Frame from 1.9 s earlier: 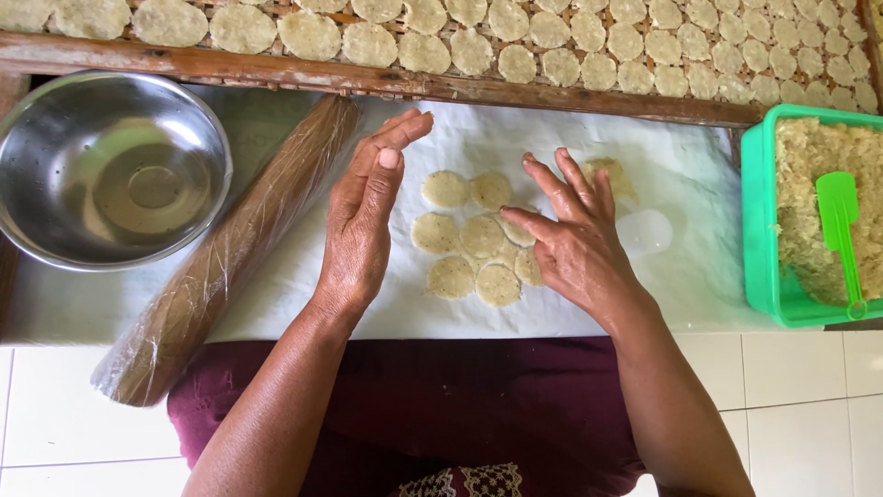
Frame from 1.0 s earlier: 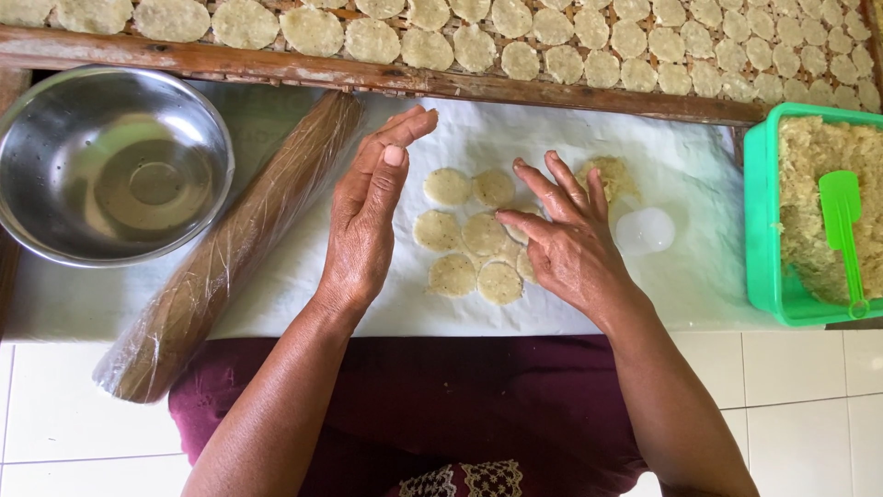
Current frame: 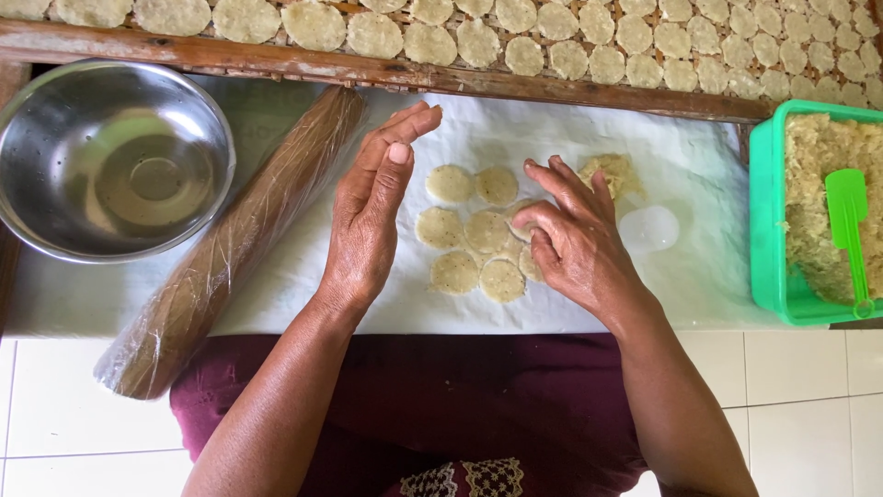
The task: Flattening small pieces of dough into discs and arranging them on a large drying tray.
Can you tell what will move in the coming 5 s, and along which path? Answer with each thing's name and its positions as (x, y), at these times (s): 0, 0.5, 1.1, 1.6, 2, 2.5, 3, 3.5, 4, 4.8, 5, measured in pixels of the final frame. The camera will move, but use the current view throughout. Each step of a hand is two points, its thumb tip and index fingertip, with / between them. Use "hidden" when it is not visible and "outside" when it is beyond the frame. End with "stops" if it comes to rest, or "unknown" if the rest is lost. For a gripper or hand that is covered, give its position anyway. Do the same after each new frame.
left hand: (400, 146)/(434, 118) (404, 149)/(436, 120) (406, 148)/(438, 118) (409, 150)/(437, 119) (410, 150)/(437, 119) (413, 151)/(438, 117) (420, 154)/(438, 119) stops
right hand: (539, 236)/(519, 224) (525, 236)/(513, 225) (608, 199)/(594, 192) (619, 192)/(609, 188) (642, 195)/(617, 168) (633, 180)/(617, 176) (624, 179)/(625, 175) (634, 176)/(623, 155) (582, 245)/(555, 225) (558, 237)/(565, 229) (563, 235)/(567, 223)

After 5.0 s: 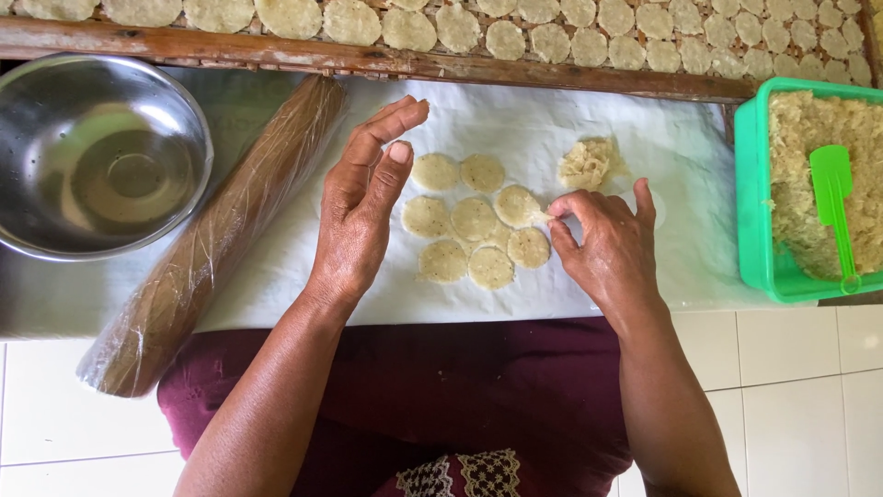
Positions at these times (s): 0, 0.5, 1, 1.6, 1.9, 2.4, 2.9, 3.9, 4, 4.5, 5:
left hand: (405, 149)/(423, 113) (406, 150)/(424, 114) (408, 151)/(426, 114) (399, 152)/(418, 113) (400, 154)/(419, 115) (405, 156)/(422, 117) (406, 157)/(424, 118) (411, 160)/(425, 118) (413, 161)/(426, 119) (419, 163)/(425, 121) (421, 165)/(427, 121)
right hand: (553, 226)/(556, 213) (572, 230)/(567, 222) (632, 205)/(609, 174) (616, 197)/(605, 174) (503, 247)/(464, 242) (491, 254)/(459, 248) (488, 251)/(453, 248) (482, 265)/(487, 258) (483, 266)/(478, 251) (501, 266)/(494, 264) (492, 267)/(485, 263)

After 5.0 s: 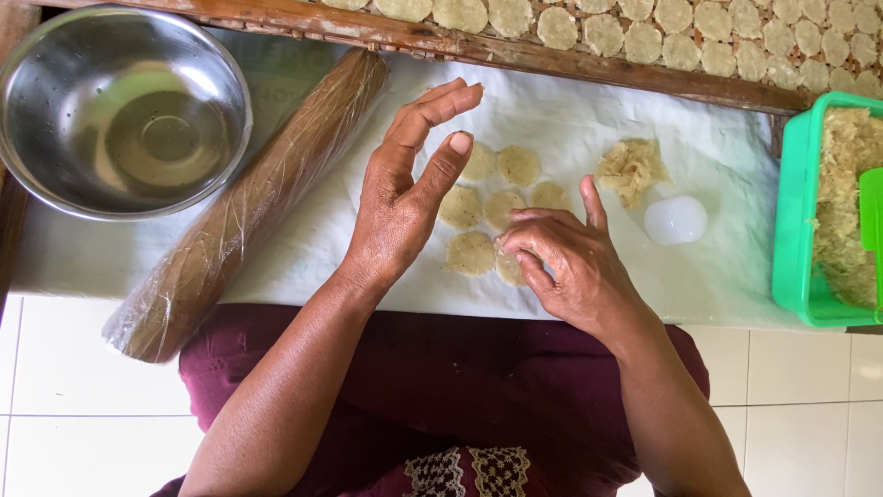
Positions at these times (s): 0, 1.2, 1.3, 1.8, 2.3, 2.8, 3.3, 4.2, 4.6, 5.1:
right hand: (520, 256)/(514, 251) (527, 244)/(516, 233) (536, 238)/(527, 227) (569, 233)/(552, 218) (544, 236)/(534, 220) (560, 233)/(541, 229) (538, 249)/(535, 239) (667, 178)/(645, 173) (643, 176)/(647, 166) (663, 175)/(649, 163)

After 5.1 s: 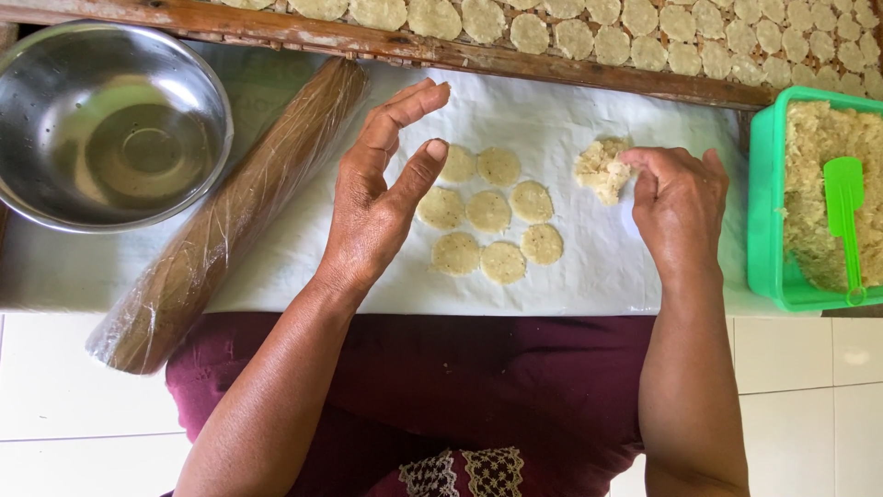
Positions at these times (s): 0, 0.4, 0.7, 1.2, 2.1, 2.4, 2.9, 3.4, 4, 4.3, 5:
flat round dough disc: (531, 202) (531, 202) (531, 202) (531, 202) (531, 202) (531, 202) (531, 202) (531, 202) (536, 196) (533, 199) (561, 187)
left hand: (447, 147)/(443, 97) (441, 143)/(441, 94) (439, 142)/(441, 92) (444, 145)/(446, 89) (451, 141)/(450, 84) (451, 142)/(450, 85) (448, 142)/(448, 84) (451, 142)/(448, 87) (450, 144)/(450, 89) (452, 145)/(452, 90) (468, 159)/(474, 113)
right hand: (643, 172)/(629, 161) (649, 165)/(648, 161) (673, 169)/(654, 150) (652, 178)/(642, 169) (552, 221)/(554, 206) (543, 215)/(546, 203) (555, 207)/(545, 201) (545, 216)/(548, 194) (555, 201)/(546, 170) (528, 222)/(533, 177) (580, 183)/(583, 148)

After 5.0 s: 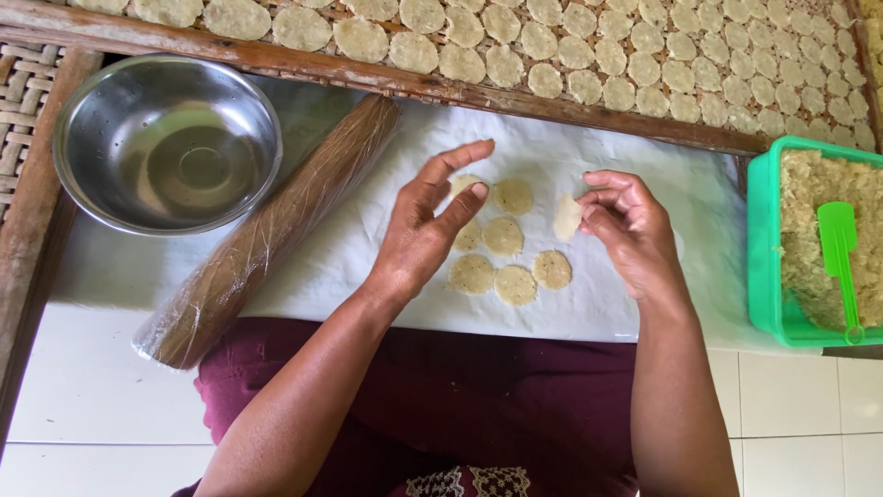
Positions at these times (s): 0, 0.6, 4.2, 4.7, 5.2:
flat round dough disc: (566, 217) (545, 231) outside outside outside
left hand: (485, 188)/(491, 149) (480, 187)/(520, 183) unknown
right hand: (583, 214)/(586, 182) (586, 233)/(583, 207) outside outside (599, 179)/(582, 160)

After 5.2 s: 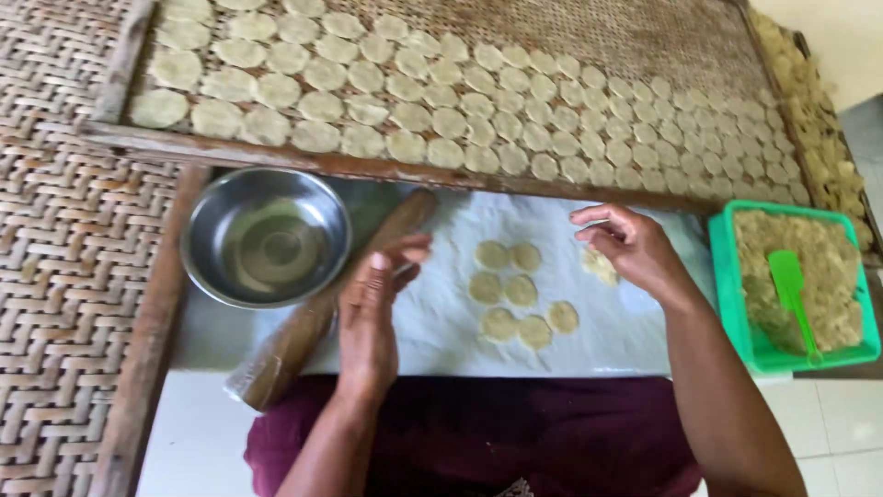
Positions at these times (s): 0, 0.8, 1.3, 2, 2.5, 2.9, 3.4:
flat round dough disc: (493, 255) (488, 260) (485, 264) (498, 259) (504, 245) (476, 249) (468, 242)
left hand: (385, 258)/(423, 255) (404, 253)/(419, 240) (405, 254)/(415, 238) (405, 255)/(413, 236) (418, 253)/(421, 226) (406, 245)/(437, 218) (412, 246)/(441, 218)
right hand: (590, 236)/(575, 222) (482, 276)/(489, 260) (481, 279)/(483, 257) (507, 255)/(497, 239) (510, 242)/(506, 218) (505, 235)/(493, 219) (485, 235)/(477, 209)

